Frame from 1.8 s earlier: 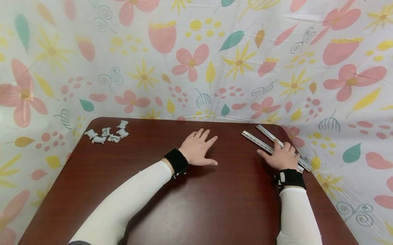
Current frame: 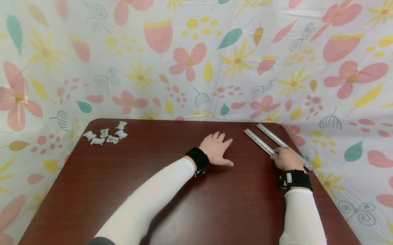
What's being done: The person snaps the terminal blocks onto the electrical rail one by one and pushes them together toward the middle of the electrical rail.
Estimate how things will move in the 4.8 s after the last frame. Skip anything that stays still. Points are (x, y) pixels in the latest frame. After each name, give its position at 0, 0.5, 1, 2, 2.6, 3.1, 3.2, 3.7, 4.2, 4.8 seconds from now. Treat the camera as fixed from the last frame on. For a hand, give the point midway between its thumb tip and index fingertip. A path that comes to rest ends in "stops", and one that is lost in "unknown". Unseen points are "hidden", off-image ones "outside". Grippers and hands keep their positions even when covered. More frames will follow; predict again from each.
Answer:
silver slotted DIN rail: (271, 152) (270, 152) (261, 148) (228, 147) (210, 145) (196, 145) (193, 146) (184, 151) (180, 152) (179, 148)
left hand: (239, 151) (239, 152) (239, 147) (223, 144) (204, 144) (190, 145) (188, 146) (178, 152) (174, 154) (171, 151)
right hand: (279, 155) (279, 158) (269, 154) (239, 151) (222, 149) (209, 147) (206, 147) (197, 151) (196, 153) (199, 149)

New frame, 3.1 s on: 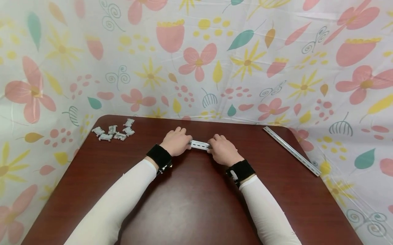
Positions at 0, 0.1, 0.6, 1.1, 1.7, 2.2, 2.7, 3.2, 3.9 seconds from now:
silver slotted DIN rail: (202, 146) (199, 146) (190, 150) (186, 152) (185, 148) stops
left hand: (197, 145) (194, 146) (184, 152) (180, 154) (177, 150) (177, 150) (177, 150) (165, 135) (136, 130)
right hand: (215, 148) (212, 148) (203, 152) (202, 153) (205, 150) stops

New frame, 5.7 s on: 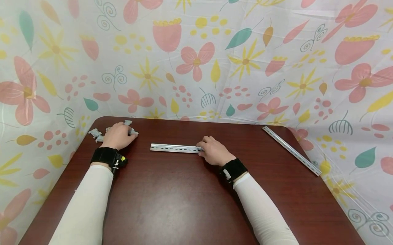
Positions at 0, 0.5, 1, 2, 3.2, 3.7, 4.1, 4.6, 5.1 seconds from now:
gray terminal block: (133, 132) (141, 132) (154, 134) (178, 144) (188, 150) (189, 150) stops
left hand: (139, 134) (147, 133) (161, 135) (184, 147) (194, 153) (194, 153) (190, 151) (182, 150) (179, 150)
right hand: (204, 150) (204, 150) (203, 149) (198, 145) (195, 154) (195, 154) (197, 153) stops

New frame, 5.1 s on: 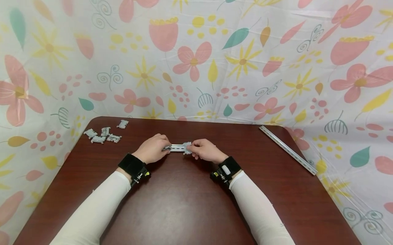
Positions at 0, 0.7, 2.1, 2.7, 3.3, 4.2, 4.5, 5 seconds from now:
right hand: (195, 151) (196, 146) (190, 146) (188, 147) (187, 148) (189, 150) stops

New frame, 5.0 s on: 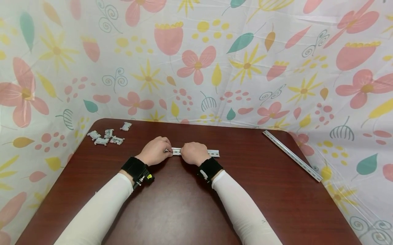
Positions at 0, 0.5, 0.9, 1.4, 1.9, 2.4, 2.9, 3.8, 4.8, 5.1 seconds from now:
left hand: (178, 155) (178, 155) (178, 155) (177, 155) (166, 145) (148, 136) (133, 135) (129, 139) (127, 141) (130, 139)

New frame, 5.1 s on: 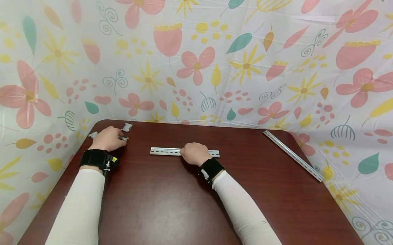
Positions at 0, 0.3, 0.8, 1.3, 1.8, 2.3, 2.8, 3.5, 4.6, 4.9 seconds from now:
gray terminal block: (123, 138) (126, 136) (136, 137) (145, 138) (154, 140) (164, 141) (169, 142) (172, 143) stops
left hand: (130, 139) (134, 138) (144, 138) (153, 139) (162, 141) (172, 142) (178, 143) (181, 144) (180, 142) (178, 142)
right hand: (192, 155) (192, 154) (191, 154) (191, 154) (191, 152) (190, 146) (185, 145) stops

